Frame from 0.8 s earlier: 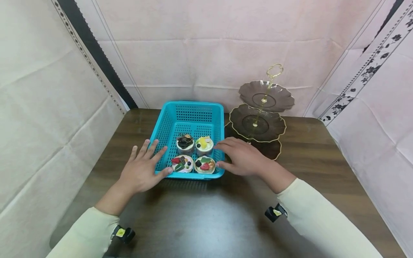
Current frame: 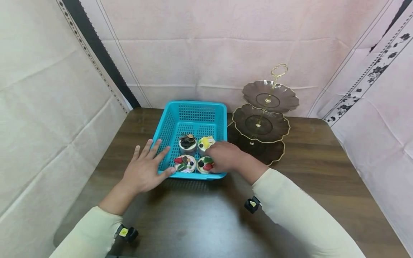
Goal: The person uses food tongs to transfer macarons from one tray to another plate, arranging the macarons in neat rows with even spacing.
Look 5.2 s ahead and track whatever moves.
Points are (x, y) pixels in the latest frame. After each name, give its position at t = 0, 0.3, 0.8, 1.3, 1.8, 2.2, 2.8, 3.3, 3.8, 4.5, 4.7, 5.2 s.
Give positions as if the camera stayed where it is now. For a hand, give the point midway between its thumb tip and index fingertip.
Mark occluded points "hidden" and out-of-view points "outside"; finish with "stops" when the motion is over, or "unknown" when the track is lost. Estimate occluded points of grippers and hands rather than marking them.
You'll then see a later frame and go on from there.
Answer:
cream cupcake with fruit and green leaf: (205, 166) (205, 166) (203, 165) (203, 165) (200, 164) (199, 159) (201, 154) (208, 147) (210, 145) (210, 139) (213, 135) (229, 125)
right hand: (205, 164) (209, 167) (209, 167) (208, 165) (201, 163) (200, 159) (199, 153) (208, 144) (208, 143) (207, 141) (210, 138) (228, 130)

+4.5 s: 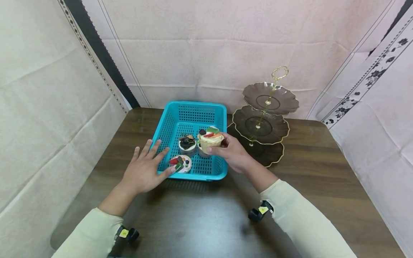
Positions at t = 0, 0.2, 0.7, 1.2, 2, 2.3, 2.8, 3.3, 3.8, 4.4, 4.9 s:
cream cupcake with fruit and green leaf: (210, 140) (213, 136) (230, 126) (262, 103) (278, 97) (275, 99) stops
right hand: (207, 142) (210, 139) (228, 131) (258, 110) (274, 102) (271, 103) (271, 104) (284, 94) (262, 118) (217, 146) (201, 155)

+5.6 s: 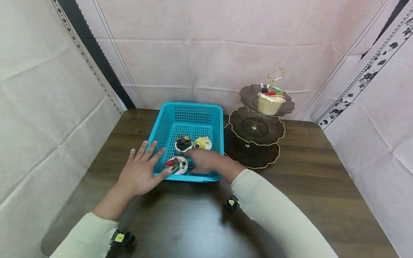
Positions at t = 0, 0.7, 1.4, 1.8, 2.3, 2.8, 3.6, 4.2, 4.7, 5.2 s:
pink-frosted cupcake with strawberry: (177, 166) (176, 166) (175, 167) (178, 166) (182, 158) (199, 146) (229, 126) (267, 109) (294, 95) (306, 88)
right hand: (185, 163) (180, 163) (177, 163) (179, 165) (183, 158) (198, 147) (231, 128) (266, 113) (293, 98) (306, 92)

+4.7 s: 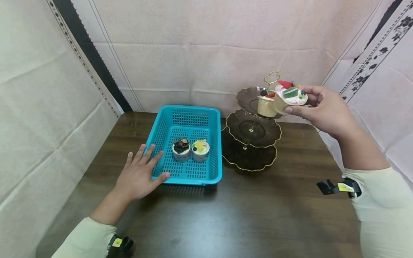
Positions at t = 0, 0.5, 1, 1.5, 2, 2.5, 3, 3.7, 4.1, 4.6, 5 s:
pink-frosted cupcake with strawberry: (290, 98) (301, 91) (302, 94) (294, 97) (286, 100) (287, 98) (283, 97) stops
right hand: (289, 101) (301, 95) (302, 96) (292, 99) (286, 101) (287, 100) (283, 99) (283, 98) (285, 97) (295, 92) (288, 101)

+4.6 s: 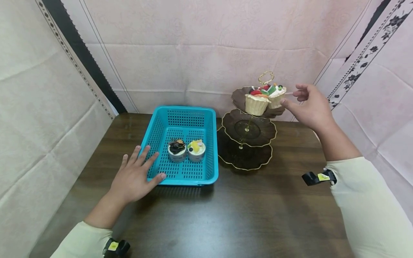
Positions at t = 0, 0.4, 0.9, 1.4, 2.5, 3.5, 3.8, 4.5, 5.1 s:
small round cake with yellow topping: (196, 150) (196, 150) (196, 150) (196, 150) (195, 150) (194, 151) (193, 149) (197, 137) (222, 135)
right hand: (288, 91) (282, 100) (246, 135) (218, 149) (194, 150) (197, 154) (194, 147) (198, 137) (224, 134)

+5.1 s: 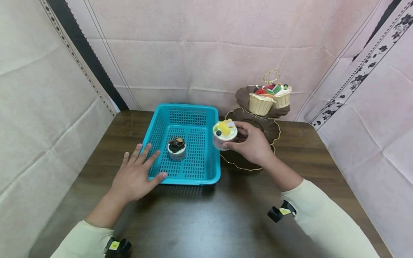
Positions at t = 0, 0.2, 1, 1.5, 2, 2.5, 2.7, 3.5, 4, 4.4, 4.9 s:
small round cake with yellow topping: (225, 135) (234, 135) (265, 134) (269, 133) (268, 133) (266, 132) (266, 132) (266, 132) (261, 130) stops
right hand: (227, 134) (236, 134) (267, 132) (270, 133) (270, 131) (268, 131) (268, 131) (269, 130) (269, 131) (266, 133) (252, 137)

